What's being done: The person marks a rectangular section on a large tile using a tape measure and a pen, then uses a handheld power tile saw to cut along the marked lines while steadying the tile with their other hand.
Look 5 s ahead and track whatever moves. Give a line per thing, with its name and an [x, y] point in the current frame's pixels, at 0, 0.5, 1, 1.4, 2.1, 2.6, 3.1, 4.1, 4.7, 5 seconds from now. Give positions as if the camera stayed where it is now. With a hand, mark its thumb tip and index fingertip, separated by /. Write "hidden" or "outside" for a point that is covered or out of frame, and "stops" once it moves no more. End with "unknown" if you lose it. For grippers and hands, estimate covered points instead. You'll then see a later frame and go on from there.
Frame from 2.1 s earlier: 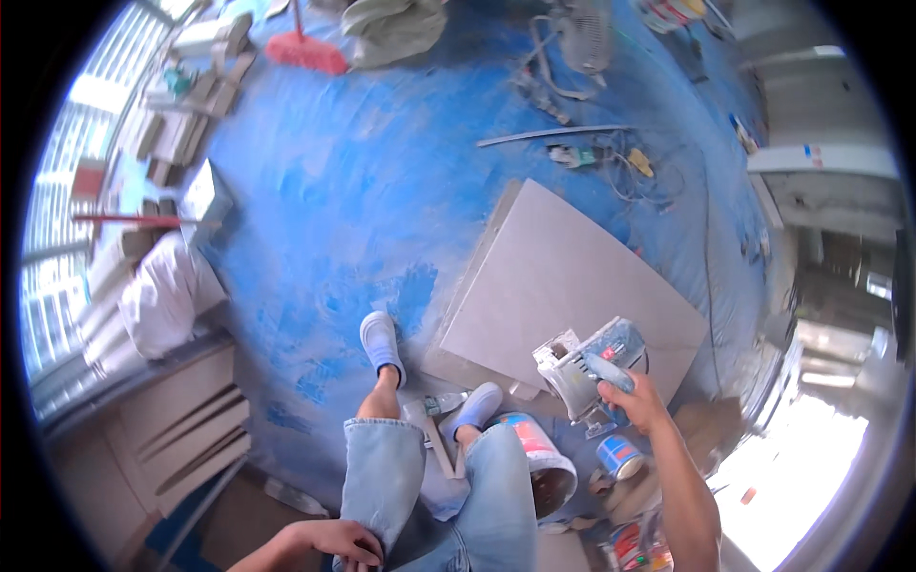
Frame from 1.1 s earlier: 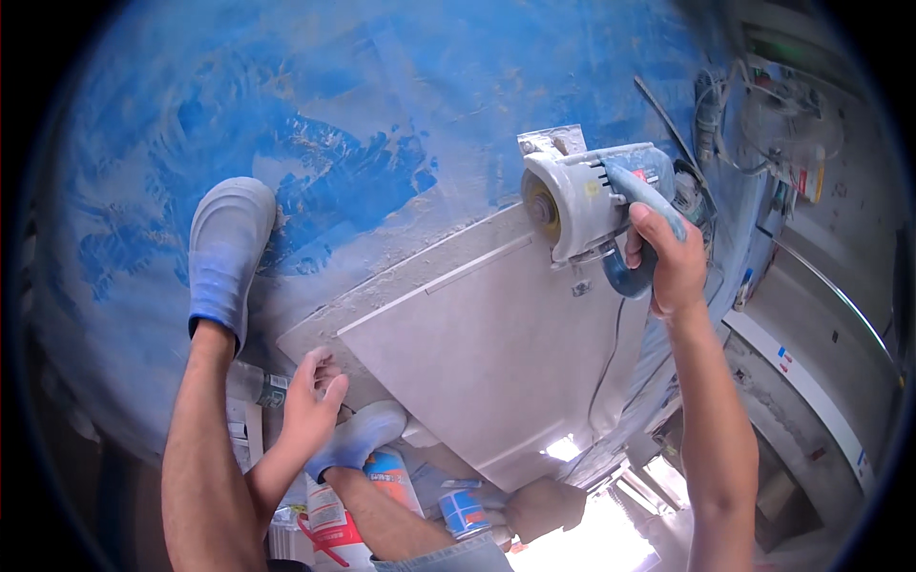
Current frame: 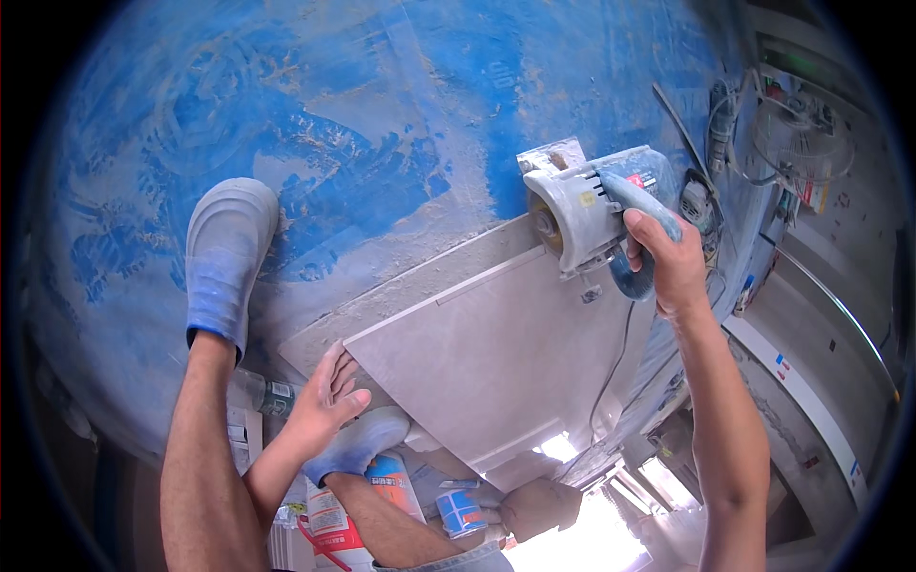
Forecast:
handheld power tile saw with blue handle: [595, 213] [597, 215] [593, 216] [593, 216] [592, 217] [598, 213] [536, 252] [482, 264] stops
right hand: [630, 211]/[619, 214] [629, 210]/[625, 228] [626, 213]/[616, 215] [622, 210]/[613, 216] [618, 208]/[612, 220] [635, 204]/[625, 214] [586, 244]/[571, 241] [503, 259]/[517, 281] [496, 260]/[514, 284] [494, 261]/[515, 283]

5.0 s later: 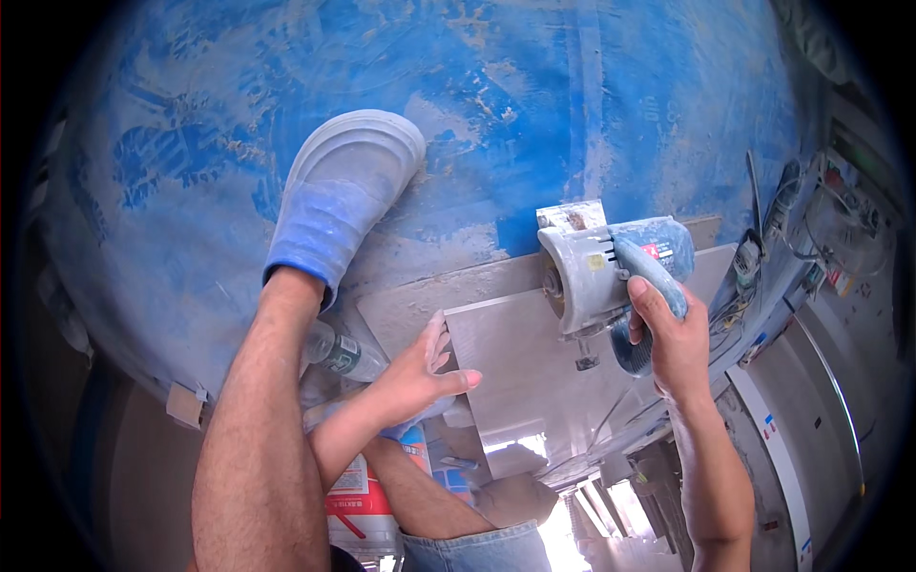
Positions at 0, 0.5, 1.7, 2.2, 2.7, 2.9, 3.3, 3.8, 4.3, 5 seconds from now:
handheld power tile saw with blue handle: [614, 276] [614, 276] [663, 490] [614, 429] [644, 380] [649, 380] [647, 380] [651, 381] [647, 379] [643, 379]
left hand: [479, 378]/[439, 318] [483, 375]/[440, 317] [57, 225]/[64, 210] unknown
right hand: [635, 278]/[634, 298] [634, 274]/[630, 297] [673, 518]/[655, 527] [624, 475]/[610, 478] [641, 438]/[618, 429] [641, 430]/[621, 423] [644, 423]/[624, 416] [651, 420]/[635, 408] [647, 416]/[630, 405] [643, 417]/[634, 399]

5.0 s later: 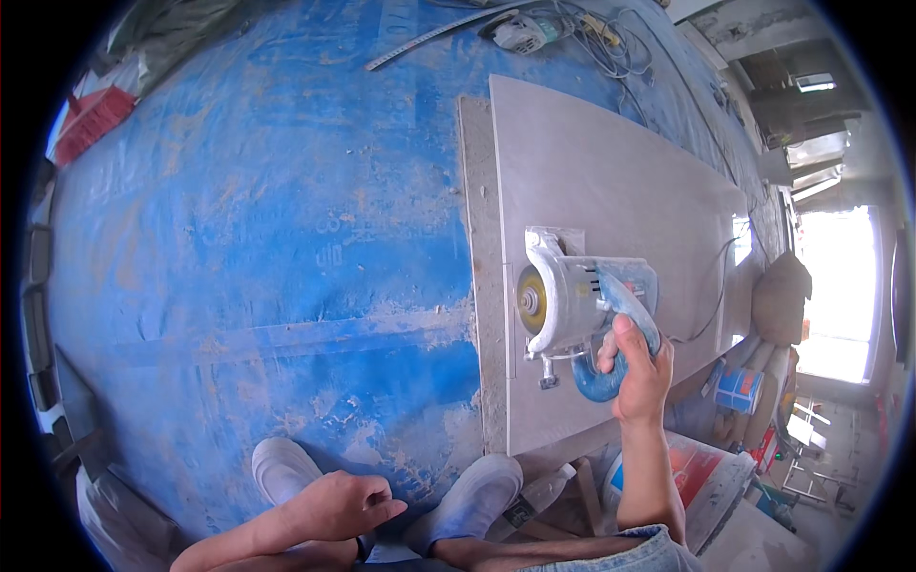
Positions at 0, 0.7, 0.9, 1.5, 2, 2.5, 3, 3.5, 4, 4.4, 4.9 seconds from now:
right hand: [623, 318]/[609, 311] [624, 308]/[608, 317] [624, 306]/[608, 319] [623, 302]/[609, 288] [621, 304]/[606, 293] [618, 306]/[604, 294] [618, 301]/[606, 287] [618, 295]/[605, 318] [618, 298]/[604, 320] [619, 305]/[603, 320] [620, 310]/[608, 335]

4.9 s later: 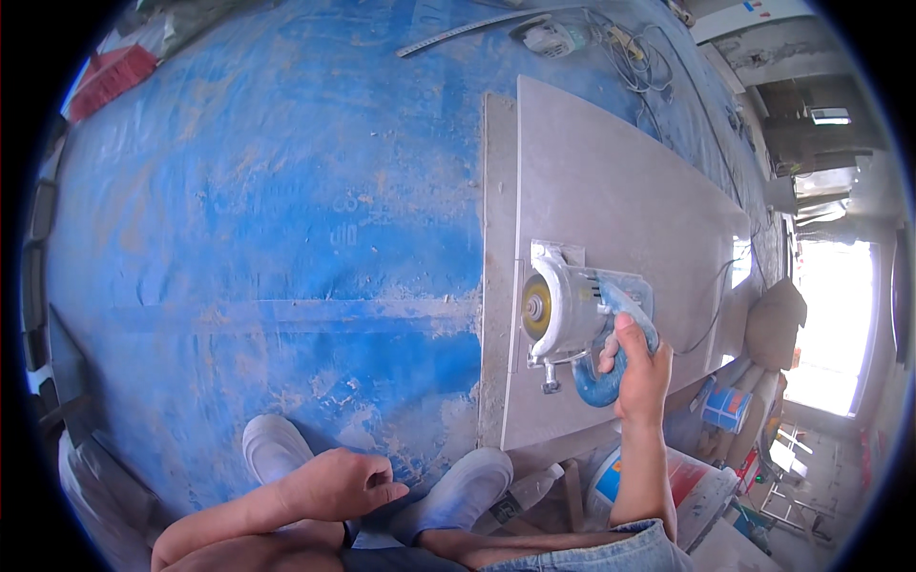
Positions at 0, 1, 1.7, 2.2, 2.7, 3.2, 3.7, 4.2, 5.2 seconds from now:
handheld power tile saw with blue handle: [585, 313] [580, 327] [579, 334] [579, 338] [578, 342] [576, 345] [576, 349] [579, 351] [583, 307]
right hand: [625, 315]/[611, 337] [623, 330]/[608, 354] [620, 337]/[606, 362] [620, 342]/[606, 366] [619, 346]/[606, 368] [617, 351]/[603, 374] [617, 355]/[602, 380] [618, 360]/[603, 379] [624, 311]/[611, 333]

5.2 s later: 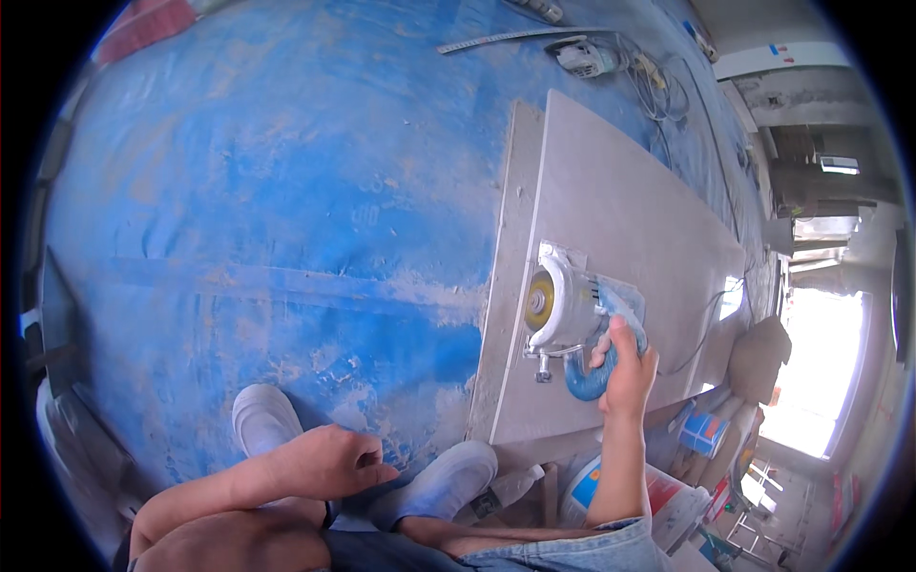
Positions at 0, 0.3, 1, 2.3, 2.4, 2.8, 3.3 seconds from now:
handheld power tile saw with blue handle: [582, 312] [582, 308] [630, 353] [685, 401] [710, 431] [749, 506] [818, 427]
left hand: [397, 474]/[367, 468] [397, 474]/[367, 470] [404, 466]/[376, 462] [266, 502]/[251, 512] [233, 522]/[221, 530] [217, 548]/[200, 534] [260, 218]/[238, 212]
right hand: [621, 319]/[606, 339] [620, 312]/[605, 329] [701, 372]/[675, 375] [703, 451]/[691, 435] [732, 477]/[719, 463] [753, 555]/[751, 542] [828, 484]/[815, 476]

